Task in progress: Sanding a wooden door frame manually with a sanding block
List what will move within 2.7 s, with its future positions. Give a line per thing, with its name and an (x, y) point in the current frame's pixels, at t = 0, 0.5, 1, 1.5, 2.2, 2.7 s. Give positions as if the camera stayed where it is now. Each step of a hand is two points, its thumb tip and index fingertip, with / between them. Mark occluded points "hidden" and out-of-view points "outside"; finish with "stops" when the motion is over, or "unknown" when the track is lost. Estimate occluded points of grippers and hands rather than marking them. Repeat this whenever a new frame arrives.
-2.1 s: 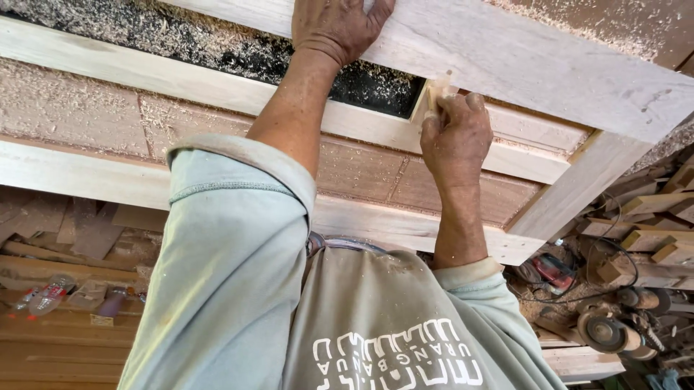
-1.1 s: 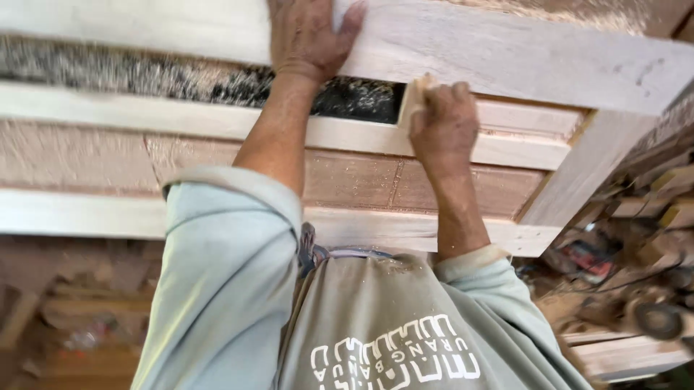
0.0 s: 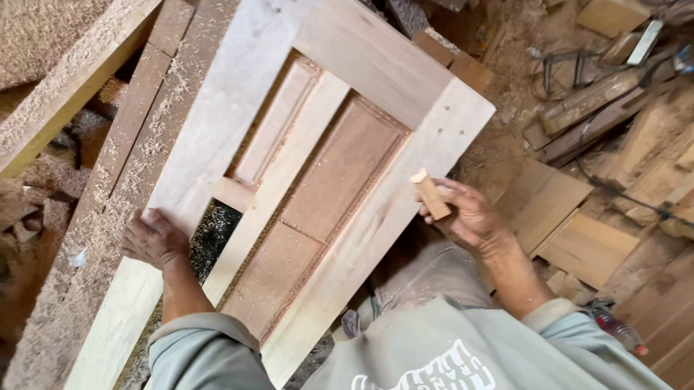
small wooden sanding block: (430, 195) (536, 187) (562, 168) (526, 150) (508, 131) (489, 119)
left hand: (147, 211)/(141, 210) (420, 138)/(410, 104) (418, 103)/(378, 71) (460, 134)/(440, 105) (429, 129)/(388, 115) (407, 149)/(371, 141)
right hand: (441, 190)/(424, 180) (548, 189)/(531, 183) (570, 169)/(559, 164) (535, 147)/(521, 141) (516, 127)/(501, 118) (496, 114)/(479, 112)

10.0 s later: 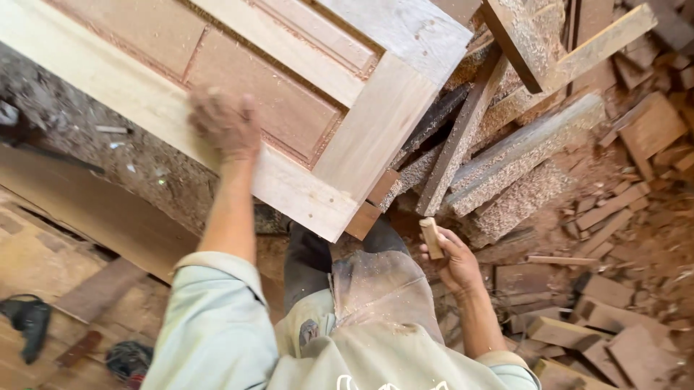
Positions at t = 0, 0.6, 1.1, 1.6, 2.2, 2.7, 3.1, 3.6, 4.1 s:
small wooden sanding block: (432, 238) (489, 266) (475, 225) (445, 95) (429, 74) (423, 71) (429, 63) (422, 84) (353, 151)
left hand: (250, 96)/(217, 82) (441, 115)/(430, 64) (296, 86)/(253, 71) (293, 88)/(253, 73) (290, 86)/(252, 74) (292, 87)/(252, 74) (292, 85)/(252, 72) (295, 94)/(249, 72) (292, 91)/(246, 70)
right hand: (438, 237)/(430, 226) (497, 267)/(490, 256) (486, 223)/(474, 213) (449, 97)/(449, 85) (434, 85)/(430, 79) (433, 83)/(422, 70) (438, 72)/(430, 66) (430, 97)/(425, 84) (365, 149)/(356, 138)

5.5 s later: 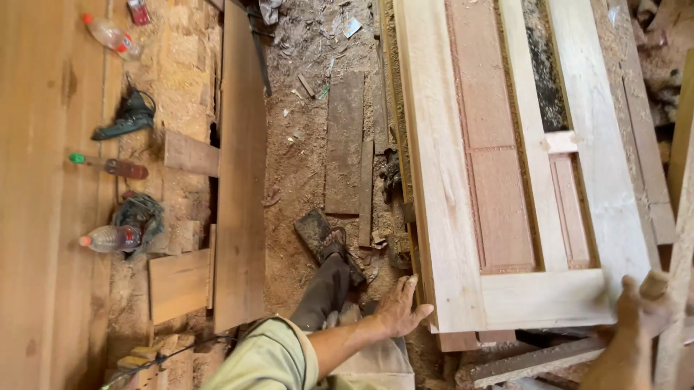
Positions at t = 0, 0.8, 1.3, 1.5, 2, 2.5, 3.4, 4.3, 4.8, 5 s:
small wooden sanding block: (653, 287) (613, 296) (470, 327) (425, 351) outside outside outside outside (341, 326) (367, 339)
pale wooden panel door: (523, 114) (510, 135) (409, 143) (371, 145) (383, 187) (359, 225) (384, 202) (308, 197) (309, 152) (292, 154)
left hand: (432, 305)/(416, 277) (404, 279)/(398, 279) (280, 269)/(276, 274) (238, 259)/(234, 262) (266, 288)/(263, 280) (187, 314)/(194, 310) (308, 297)/(322, 322) outside/(219, 334) outside/(107, 366) outside/(104, 333)
right hand: (626, 275)/(641, 288) (587, 289)/(604, 296) (451, 323)/(464, 335) (409, 342)/(416, 350) outside outside outside outside (321, 319)/(325, 316) (343, 333)/(352, 331)

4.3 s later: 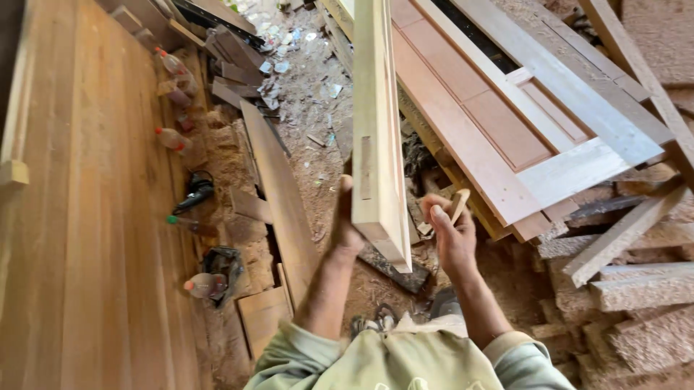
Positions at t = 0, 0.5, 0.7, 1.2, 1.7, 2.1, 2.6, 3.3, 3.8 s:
small wooden sanding block: (458, 206) (427, 243) (452, 238) (620, 226) (617, 317) (617, 273) (633, 241) (679, 183) (658, 146)
pale wooden panel door: (376, 92) (370, 89) (357, 92) (421, 121) (503, 113) (508, 137) (503, 96) (492, 80) (496, 81)
left hand: (341, 172)/(362, 145) (275, 171)/(315, 150) (269, 187)/(290, 180) (405, 249)/(413, 250) (518, 222)/(506, 245) (465, 163)/(445, 165) (478, 138)/(445, 150) (489, 120)/(466, 109) (496, 117)/(473, 102)
right hand: (433, 210)/(441, 213) (409, 238)/(410, 244) (431, 237)/(438, 243) (591, 217)/(608, 231) (598, 301)/(597, 313) (612, 262)/(595, 269) (617, 221)/(614, 241) (665, 178)/(663, 187) (670, 145)/(658, 146)

